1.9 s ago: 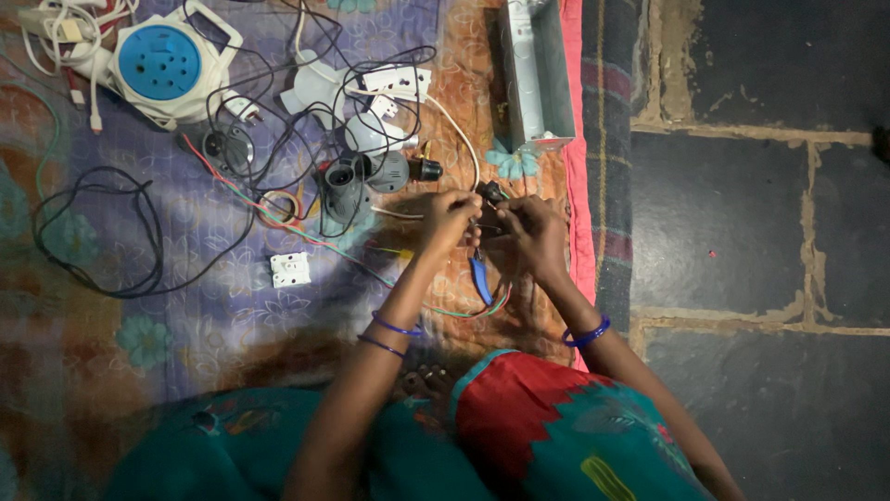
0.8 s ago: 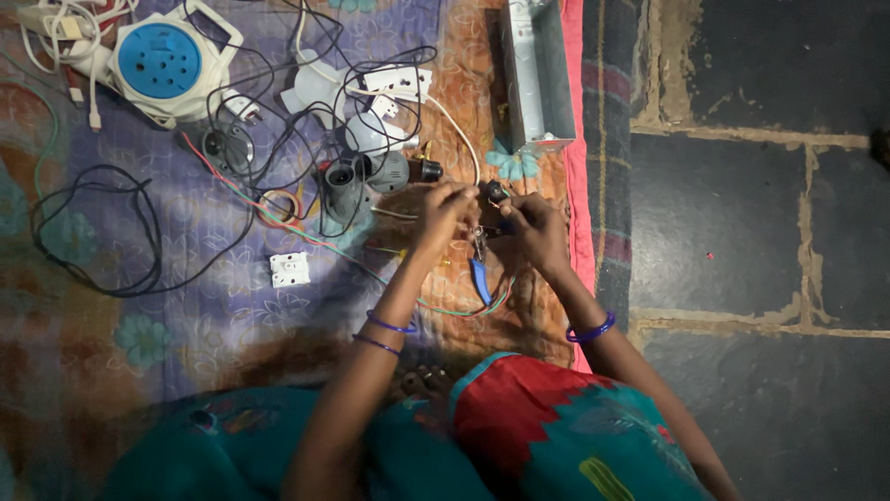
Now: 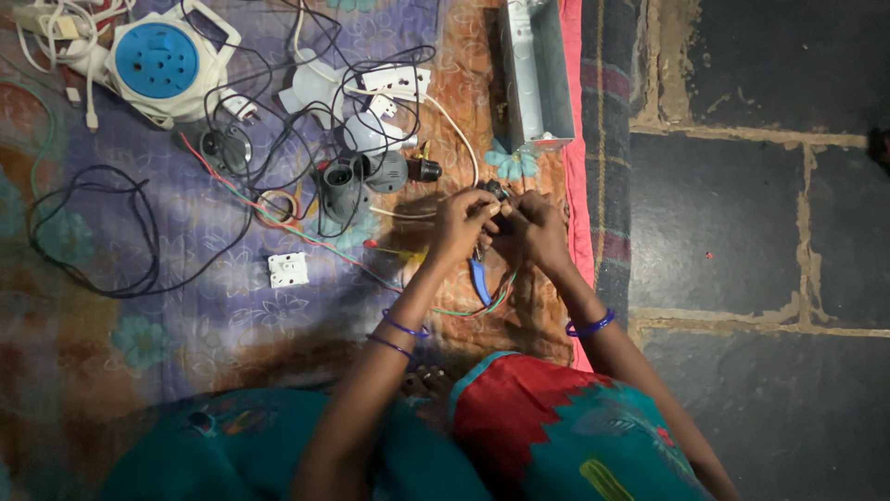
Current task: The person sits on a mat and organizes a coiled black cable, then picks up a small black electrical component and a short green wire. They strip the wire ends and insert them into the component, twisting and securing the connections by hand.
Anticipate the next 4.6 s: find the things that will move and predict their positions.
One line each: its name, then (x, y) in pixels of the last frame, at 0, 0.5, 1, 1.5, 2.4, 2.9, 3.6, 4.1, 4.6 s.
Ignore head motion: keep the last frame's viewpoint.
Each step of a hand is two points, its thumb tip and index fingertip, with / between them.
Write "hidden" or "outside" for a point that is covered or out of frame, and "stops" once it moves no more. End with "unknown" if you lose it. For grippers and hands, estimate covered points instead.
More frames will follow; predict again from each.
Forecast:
left hand: (495, 208)/(496, 204) (475, 201)/(478, 193) (486, 200)/(485, 208) (488, 198)/(493, 204) (492, 208)/(491, 212) (473, 202)/(469, 196) (486, 198)/(490, 198) (491, 198)/(488, 212) (492, 195)/(496, 198)

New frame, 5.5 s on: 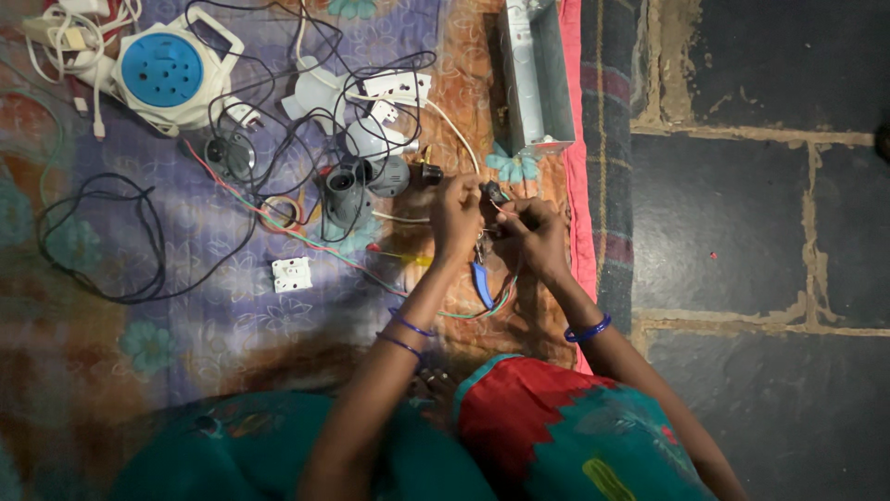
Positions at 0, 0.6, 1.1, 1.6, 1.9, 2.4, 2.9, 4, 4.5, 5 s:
left hand: (480, 193)/(482, 184) (500, 193)/(500, 178) (495, 194)/(496, 176) (493, 193)/(495, 175) (495, 198)/(494, 178) (496, 202)/(490, 185) (498, 202)/(487, 188) (482, 213)/(488, 179) (489, 208)/(491, 195) (491, 204)/(489, 196)
right hand: (504, 216)/(506, 213) (514, 203)/(522, 204) (508, 201)/(518, 201) (505, 200)/(515, 195) (506, 203)/(511, 205) (510, 205)/(525, 204) (507, 204)/(520, 198) (508, 207)/(509, 203) (518, 210)/(522, 207) (508, 190)/(512, 184)

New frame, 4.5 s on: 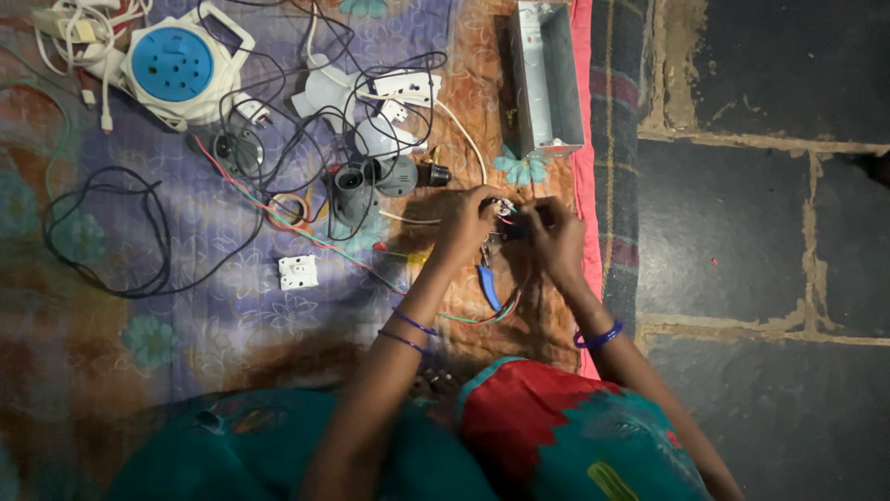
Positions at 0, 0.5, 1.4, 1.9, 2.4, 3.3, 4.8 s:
small black electrical socket component: (496, 209) (495, 207) (492, 204) (492, 205) (490, 204) (489, 204) (465, 188)
left hand: (496, 207)/(499, 194) (499, 204)/(497, 195) (500, 200)/(496, 194) (494, 200)/(494, 192) (492, 202)/(493, 189) (493, 201)/(491, 191) (460, 184)/(463, 176)
right hand: (526, 210)/(529, 207) (516, 190)/(521, 184) (516, 204)/(512, 191) (515, 206)/(504, 192) (508, 198)/(508, 193) (509, 206)/(503, 193) (519, 193)/(523, 183)

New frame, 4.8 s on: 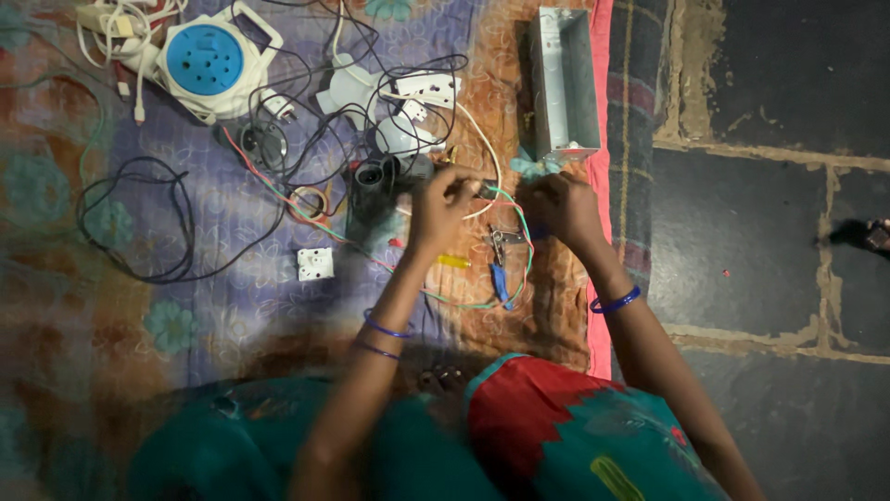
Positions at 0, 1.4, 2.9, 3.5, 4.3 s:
small black electrical socket component: (481, 189) (511, 207) (516, 203) (512, 197) (511, 195)
left hand: (476, 185)/(479, 177) (507, 198)/(508, 191) (515, 195)/(514, 186) (510, 188)/(509, 178) (508, 184)/(507, 177)

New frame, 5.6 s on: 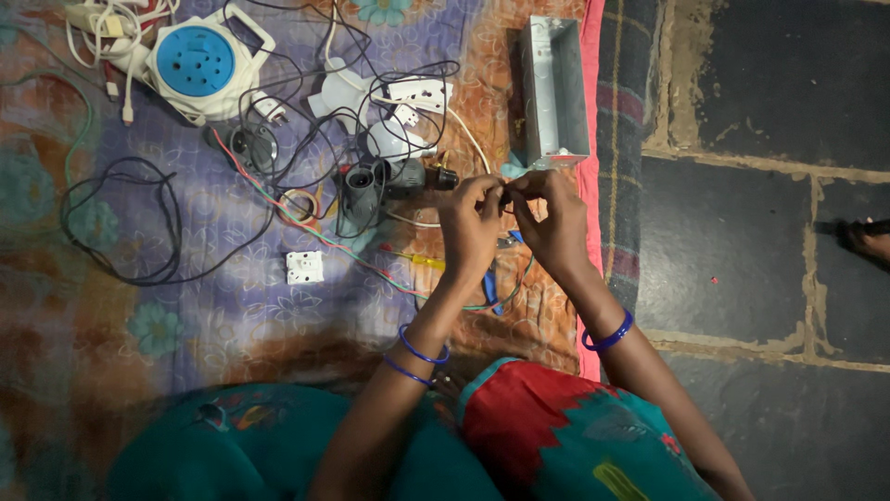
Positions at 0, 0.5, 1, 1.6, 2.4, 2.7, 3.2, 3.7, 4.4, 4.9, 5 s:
small black electrical socket component: (501, 199) (502, 200) (501, 199) (502, 200) (502, 202) (474, 187) (467, 189) (489, 195) (484, 199) (490, 204) (493, 205)
left hand: (498, 188)/(498, 182) (496, 190)/(496, 181) (497, 190)/(501, 179) (499, 189)/(501, 180) (498, 188)/(499, 181) (470, 179)/(472, 171) (461, 179)/(464, 173) (482, 191)/(485, 182) (481, 190)/(483, 183) (483, 194)/(483, 193) (485, 198)/(485, 192)
right hand: (514, 195)/(525, 183) (515, 196)/(522, 186) (516, 196)/(521, 184) (517, 195)/(524, 183) (524, 186)/(534, 176) (568, 200)/(572, 194) (536, 244)/(538, 236) (504, 196)/(510, 190) (525, 200)/(528, 193) (514, 213)/(516, 206) (517, 212)/(520, 206)

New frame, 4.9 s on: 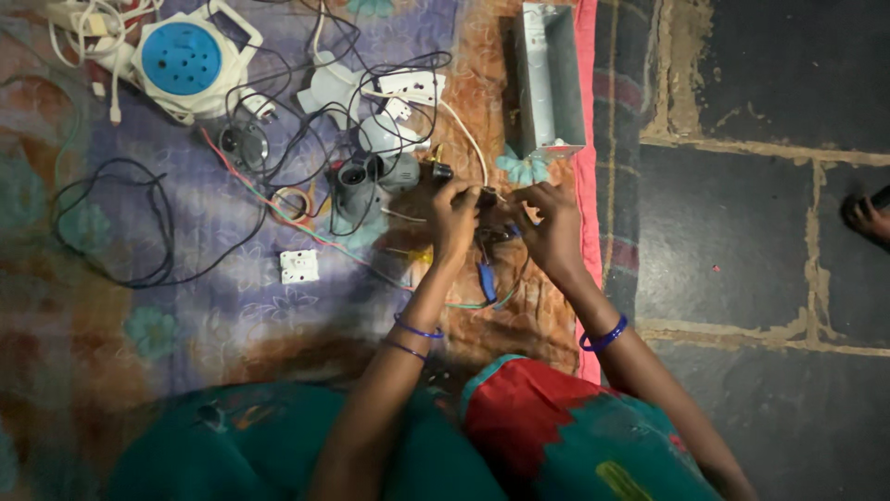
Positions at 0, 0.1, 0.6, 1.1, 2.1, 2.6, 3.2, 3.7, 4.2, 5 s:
small black electrical socket component: (485, 198) (489, 198) (489, 189) (490, 191) (485, 186) (490, 184) (499, 186) stops
left hand: (479, 187)/(479, 186) (480, 191)/(481, 185) (500, 196)/(499, 194) (479, 194)/(486, 181) (500, 190)/(483, 172) (506, 189)/(491, 171) (502, 195)/(492, 164) (501, 194)/(494, 160) (504, 193)/(497, 161) (502, 201)/(506, 166)

